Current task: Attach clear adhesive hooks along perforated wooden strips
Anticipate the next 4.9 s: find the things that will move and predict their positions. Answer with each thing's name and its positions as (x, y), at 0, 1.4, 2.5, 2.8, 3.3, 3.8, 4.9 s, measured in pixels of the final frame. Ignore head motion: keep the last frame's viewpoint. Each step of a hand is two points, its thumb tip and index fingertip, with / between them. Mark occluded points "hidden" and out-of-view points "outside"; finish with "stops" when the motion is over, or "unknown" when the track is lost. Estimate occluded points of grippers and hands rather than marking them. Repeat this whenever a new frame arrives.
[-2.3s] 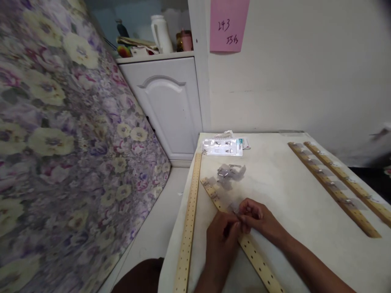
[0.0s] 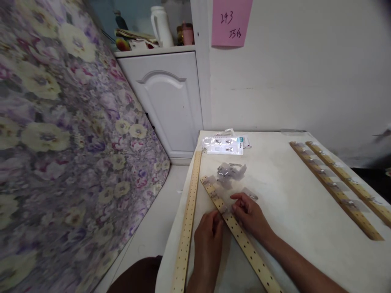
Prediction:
right hand: (233, 205)/(232, 200) (234, 207)/(228, 200) (234, 208)/(229, 201) (234, 208)/(229, 201) (230, 208)/(229, 201) (230, 209)/(228, 199) (254, 196)/(253, 190)

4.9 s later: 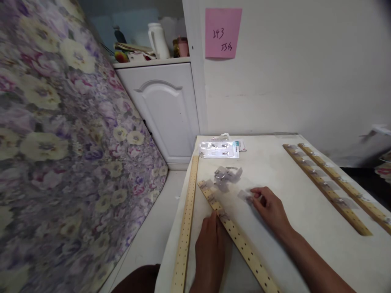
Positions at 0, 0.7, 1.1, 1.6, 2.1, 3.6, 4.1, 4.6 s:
left hand: (219, 226)/(219, 212) (218, 227)/(219, 214) (218, 227)/(221, 214) (219, 229)/(221, 215) (219, 229)/(221, 216) (218, 229)/(220, 216) (220, 240)/(223, 221) (221, 241)/(223, 221)
right hand: (251, 198)/(250, 193) (230, 213)/(227, 206) (231, 212)/(226, 204) (231, 211)/(226, 204) (231, 211)/(226, 205) (229, 208)/(226, 203) stops

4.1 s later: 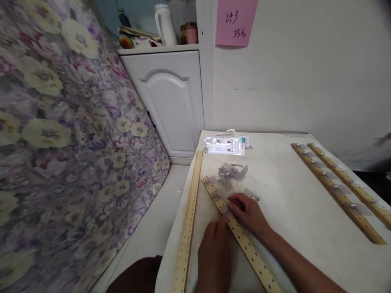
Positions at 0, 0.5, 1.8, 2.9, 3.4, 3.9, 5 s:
clear adhesive hook: (252, 195) (252, 195) (252, 195) (254, 196) (246, 235) (246, 250) (242, 230)
left hand: (223, 237)/(226, 219) (224, 238)/(227, 219) (224, 236)/(227, 219) (236, 240)/(242, 240) (251, 252)/(240, 232) (254, 260)/(243, 253) (239, 258)/(240, 240)
right hand: (231, 205)/(229, 201) (232, 206)/(229, 201) (229, 205)/(229, 201) (256, 198)/(257, 201) (250, 236)/(252, 236) (255, 227)/(255, 228) (247, 225)/(246, 222)

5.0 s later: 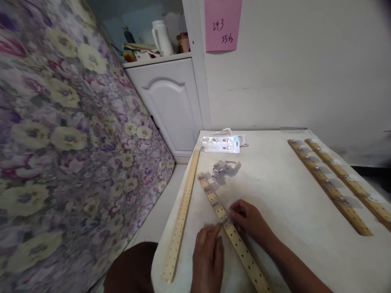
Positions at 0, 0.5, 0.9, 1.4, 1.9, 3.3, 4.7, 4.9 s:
clear adhesive hook: hidden hidden hidden hidden hidden hidden (226, 170) (238, 176)
right hand: (233, 215)/(232, 213) (235, 216)/(233, 213) (235, 216)/(230, 210) (235, 216)/(231, 210) (234, 215)/(231, 211) (234, 212)/(232, 208) (229, 173)/(230, 172) (242, 178)/(243, 178)

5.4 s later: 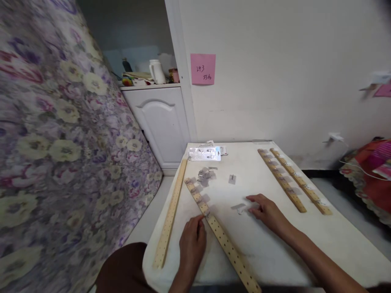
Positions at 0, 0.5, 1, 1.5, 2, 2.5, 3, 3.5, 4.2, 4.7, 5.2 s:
clear adhesive hook: (252, 207) (255, 219) (258, 225) (245, 256) (239, 257) (235, 255) (233, 256) (230, 253) (225, 237) (221, 228) (222, 229)
left hand: (202, 225)/(205, 218) (207, 238)/(207, 231) (222, 252)/(222, 245) (246, 259)/(242, 258) (239, 258)/(236, 264) (234, 257)/(232, 263) (233, 259)/(229, 261) (234, 259)/(228, 259) (218, 250)/(217, 245) (211, 254)/(218, 237) (212, 254)/(220, 235)
right hand: (252, 209)/(246, 199) (258, 224)/(256, 221) (261, 222)/(262, 228) (248, 250)/(250, 255) (244, 263)/(239, 252) (242, 254)/(242, 252) (241, 258)/(238, 253) (239, 254)/(240, 251) (230, 231)/(232, 232) (225, 225)/(227, 226) (226, 224)/(226, 225)

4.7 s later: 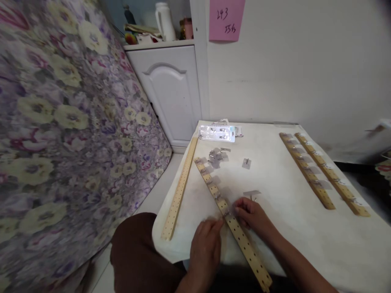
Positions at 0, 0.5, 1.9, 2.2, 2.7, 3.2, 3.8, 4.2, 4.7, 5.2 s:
clear adhesive hook: (252, 195) (252, 195) (252, 195) (252, 195) (252, 195) (252, 195) (252, 195) (252, 195) (252, 194) (261, 195)
right hand: (234, 209)/(236, 211) (234, 208)/(234, 209) (236, 209)/(234, 210) (236, 208)/(234, 209) (236, 209)/(234, 204) (240, 211)/(236, 204) (234, 215)/(227, 210) (235, 216)/(228, 210) (263, 196)/(257, 188) (272, 201)/(270, 201)

